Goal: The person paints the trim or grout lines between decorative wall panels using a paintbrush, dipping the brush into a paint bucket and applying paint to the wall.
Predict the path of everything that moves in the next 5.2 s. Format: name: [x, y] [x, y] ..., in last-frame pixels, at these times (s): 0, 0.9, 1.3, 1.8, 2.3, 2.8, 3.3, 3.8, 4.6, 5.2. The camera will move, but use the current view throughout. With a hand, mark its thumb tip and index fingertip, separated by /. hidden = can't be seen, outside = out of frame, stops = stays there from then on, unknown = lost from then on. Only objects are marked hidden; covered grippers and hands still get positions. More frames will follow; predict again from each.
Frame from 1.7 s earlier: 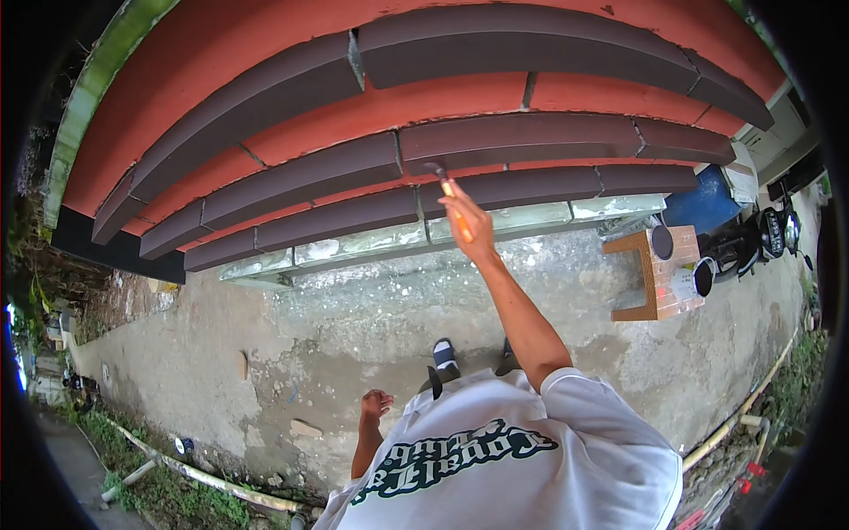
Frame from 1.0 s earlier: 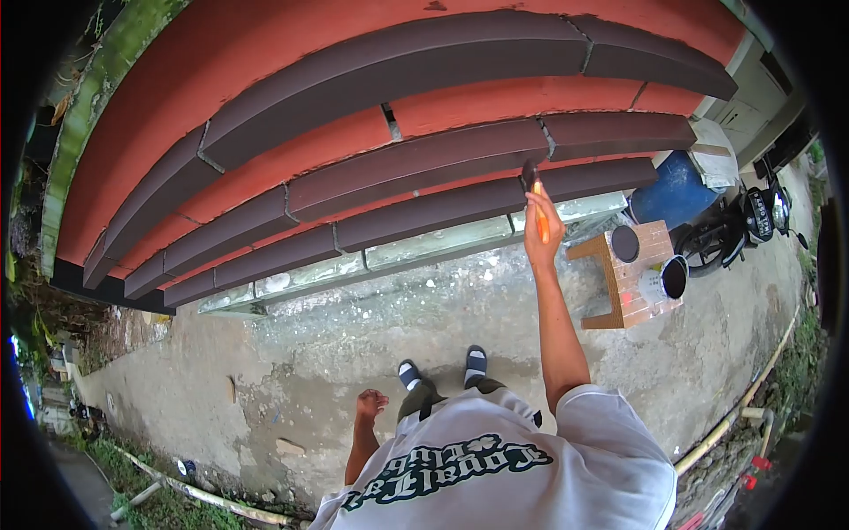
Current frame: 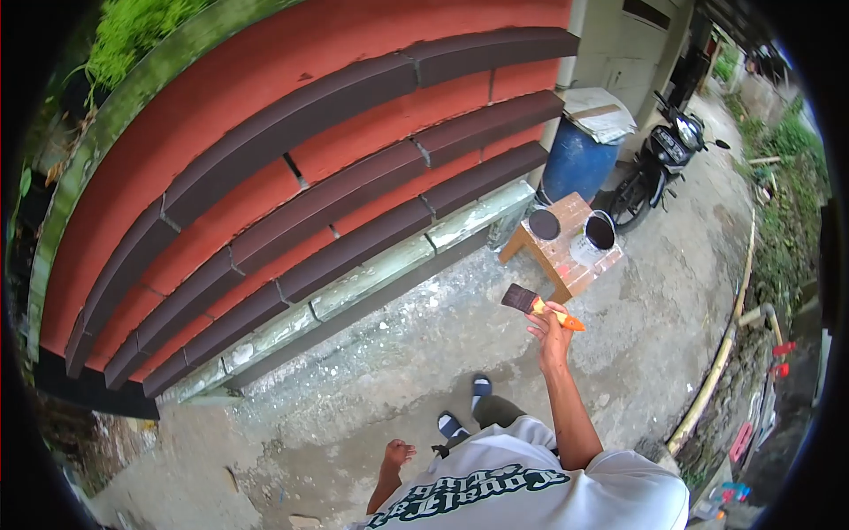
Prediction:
orange-handled paintbrush: [541, 307] [652, 274] [647, 243] [618, 227] [595, 234] [592, 241] [623, 228] [621, 208] [460, 248] [302, 281]
left hand: [406, 444]/[408, 443] [495, 347]/[495, 352] [511, 316]/[510, 323] [516, 263]/[515, 267] [509, 356]/[512, 357] [521, 359]/[523, 362] [533, 344]/[535, 345] [523, 345]/[527, 345] [488, 456]/[492, 449] [461, 480]/[462, 473]
right hand: [549, 307]/[548, 301] [659, 271]/[654, 271] [654, 241]/[647, 240] [615, 225]/[613, 226] [592, 235]/[591, 233] [590, 242]/[589, 241] [632, 228]/[627, 228] [631, 201]/[619, 203] [471, 240]/[455, 237] [305, 272]/[298, 267]

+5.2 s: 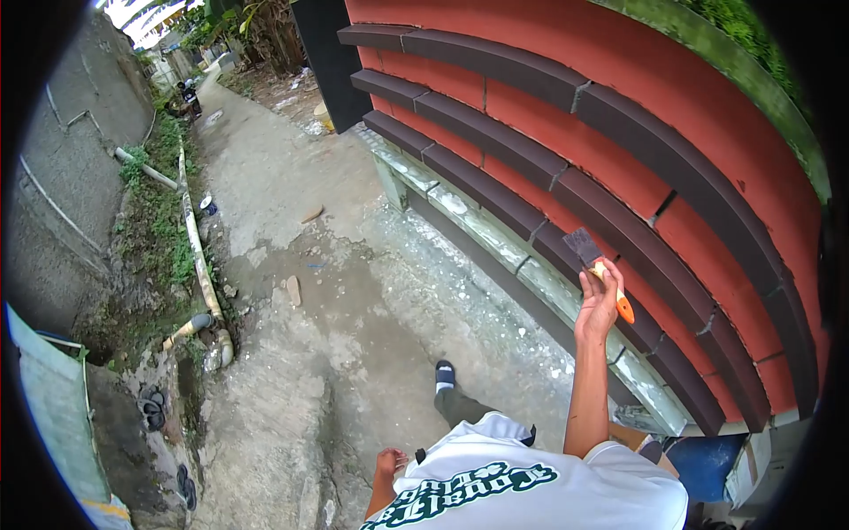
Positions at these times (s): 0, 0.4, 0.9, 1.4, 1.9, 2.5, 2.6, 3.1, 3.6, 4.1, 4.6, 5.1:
orange-handled paintbrush: [597, 269] [560, 195] [538, 153] [535, 141] [503, 125] [530, 139] [518, 134] [462, 106] [428, 92] [429, 93] [414, 88] [421, 89]
left hand: [394, 449]/[401, 449] [352, 367]/[360, 370] [345, 290]/[349, 294] [339, 238]/[341, 243] [352, 234]/[353, 240] [346, 232]/[347, 237] [346, 229]/[347, 234] [339, 207]/[340, 212] [326, 206]/[328, 210] [330, 199]/[331, 203] [319, 205]/[321, 209] [324, 200]/[325, 204]
right hand: [609, 271]/[607, 260] [556, 188]/[561, 188] [535, 145]/[540, 150] [533, 136]/[541, 141] [501, 121]/[506, 124] [530, 134]/[533, 139] [518, 129]/[521, 133] [462, 102]/[464, 106] [428, 88]/[430, 91] [429, 91]/[430, 91] [415, 85]/[416, 87] [419, 87]/[421, 86]

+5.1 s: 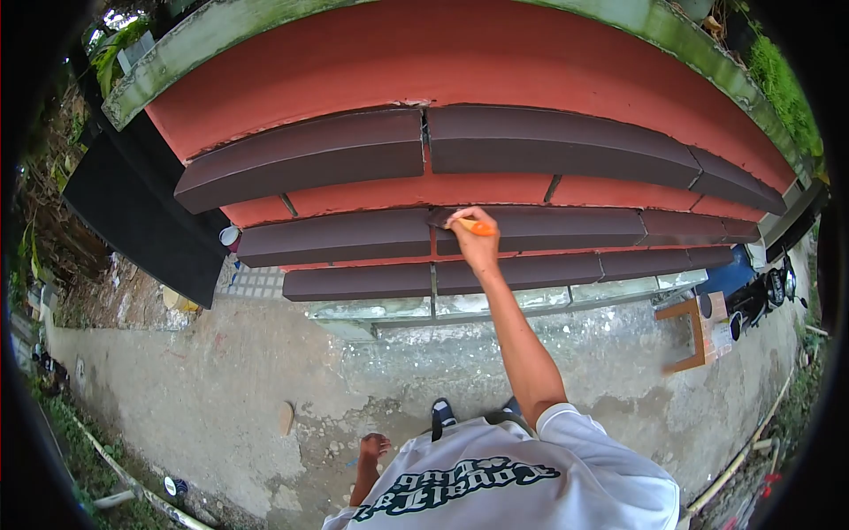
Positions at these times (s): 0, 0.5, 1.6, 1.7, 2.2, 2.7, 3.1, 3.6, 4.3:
orange-handled paintbrush: [463, 223] [473, 201] [483, 197] [465, 203] [469, 203] [495, 198] [528, 203] [502, 201] [537, 201]
left hand: [379, 435]/[384, 436] [383, 441]/[388, 441] [383, 443]/[388, 444] [383, 445]/[388, 446] [381, 447]/[386, 448] [386, 453]/[392, 454] [385, 446]/[391, 447] [410, 446]/[414, 445] [443, 418]/[445, 419]
right hand: [452, 220]/[456, 216] [459, 205]/[463, 200] [475, 198]/[476, 197] [455, 202]/[455, 202] [463, 202]/[468, 199] [482, 201]/[487, 199] [518, 204]/[521, 203] [492, 203]/[492, 202] [533, 206]/[532, 205]

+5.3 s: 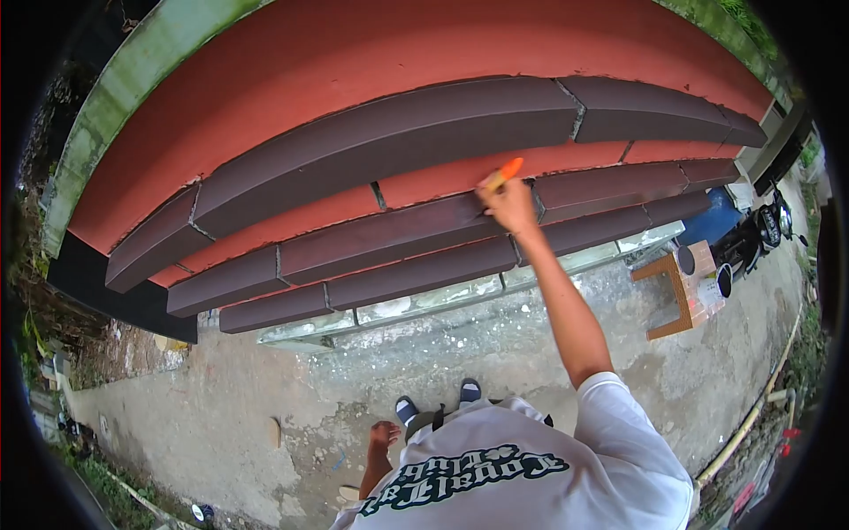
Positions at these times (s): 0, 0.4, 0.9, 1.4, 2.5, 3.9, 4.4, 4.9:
orange-handled paintbrush: [495, 183] [469, 199] [560, 171] [544, 175] [513, 186] [466, 216] [404, 248] [343, 240]
left hand: [388, 422]/[393, 423] [394, 421]/[399, 422] [392, 414]/[396, 415] [393, 420]/[397, 421] [385, 426]/[390, 427] [331, 426]/[337, 427] [321, 431]/[326, 431] [316, 436]/[321, 436]
right hand: [481, 189]/[484, 186] [480, 207]/[478, 192] [552, 175]/[557, 172] [534, 174]/[534, 172] [510, 194]/[514, 188] [452, 217]/[456, 213] [391, 245]/[399, 246] [326, 240]/[334, 238]

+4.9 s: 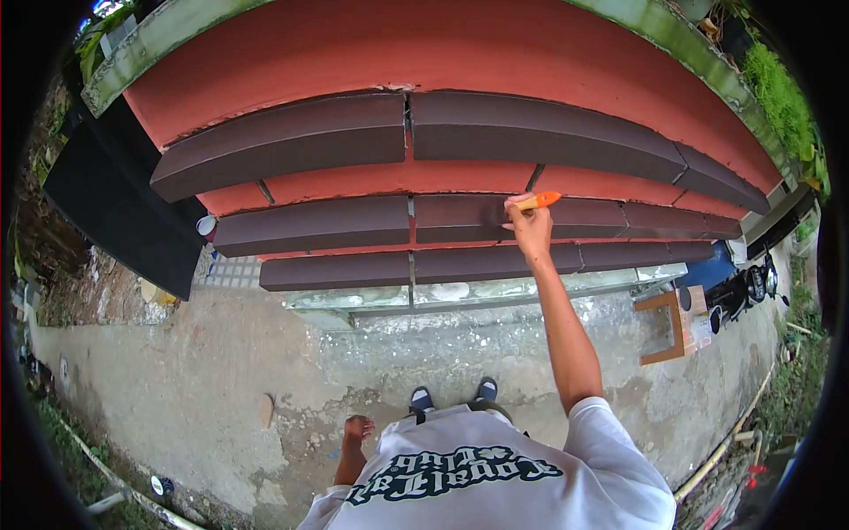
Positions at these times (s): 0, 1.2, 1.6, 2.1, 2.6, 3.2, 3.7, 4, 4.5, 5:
orange-handled paintbrush: [525, 205] [448, 192] [512, 191] [454, 190] [423, 186] [549, 185] [627, 197] [650, 200] [612, 199] [627, 204]
left hand: [364, 416]/[368, 417] [361, 431]/[366, 431] [362, 422]/[366, 422] [368, 428]/[373, 428] [370, 432]/[374, 432] [383, 428]/[387, 429] [415, 413]/[419, 414] [436, 410]/[439, 411] [452, 404]/[454, 406] [446, 416]/[448, 417]
right hand: [510, 201]/[511, 202] [437, 199]/[441, 196] [502, 197]/[509, 195] [443, 188]/[445, 189] [415, 188]/[419, 189] [539, 187]/[540, 186] [619, 196]/[620, 195] [645, 199]/[646, 198] [611, 203]/[612, 200] [618, 202]/[617, 203]

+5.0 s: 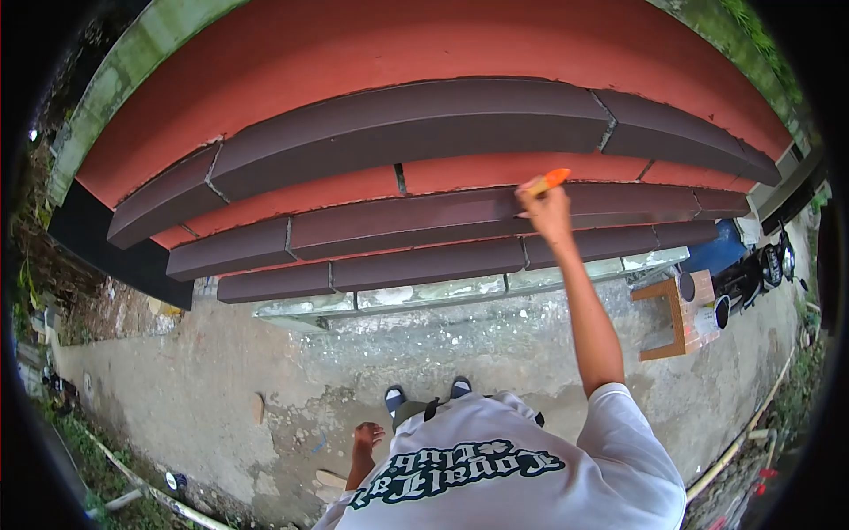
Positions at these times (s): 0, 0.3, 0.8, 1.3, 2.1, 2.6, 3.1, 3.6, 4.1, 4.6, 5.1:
orange-handled paintbrush: [537, 189] [554, 181] [376, 198] [269, 227] [315, 207] [328, 201] [502, 180] [487, 181] [489, 195] [504, 192] [485, 200]
left hand: [373, 422]/[378, 424] [367, 421]/[372, 422] [333, 429]/[339, 429] [308, 431]/[314, 432] [301, 439]/[308, 440] [298, 423]/[304, 423] [313, 417]/[318, 418] [328, 419]/[332, 420] [342, 404]/[346, 406] [365, 395]/[370, 396] [378, 400]/[383, 401]
right hand: [520, 189]/[523, 189] [542, 187]/[546, 183] [365, 204]/[378, 203] [260, 231]/[265, 228] [313, 214]/[319, 206] [317, 205]/[324, 203] [491, 178]/[497, 178] [486, 190]/[493, 180] [471, 195]/[474, 194] [507, 203]/[511, 185] [471, 200]/[473, 200]

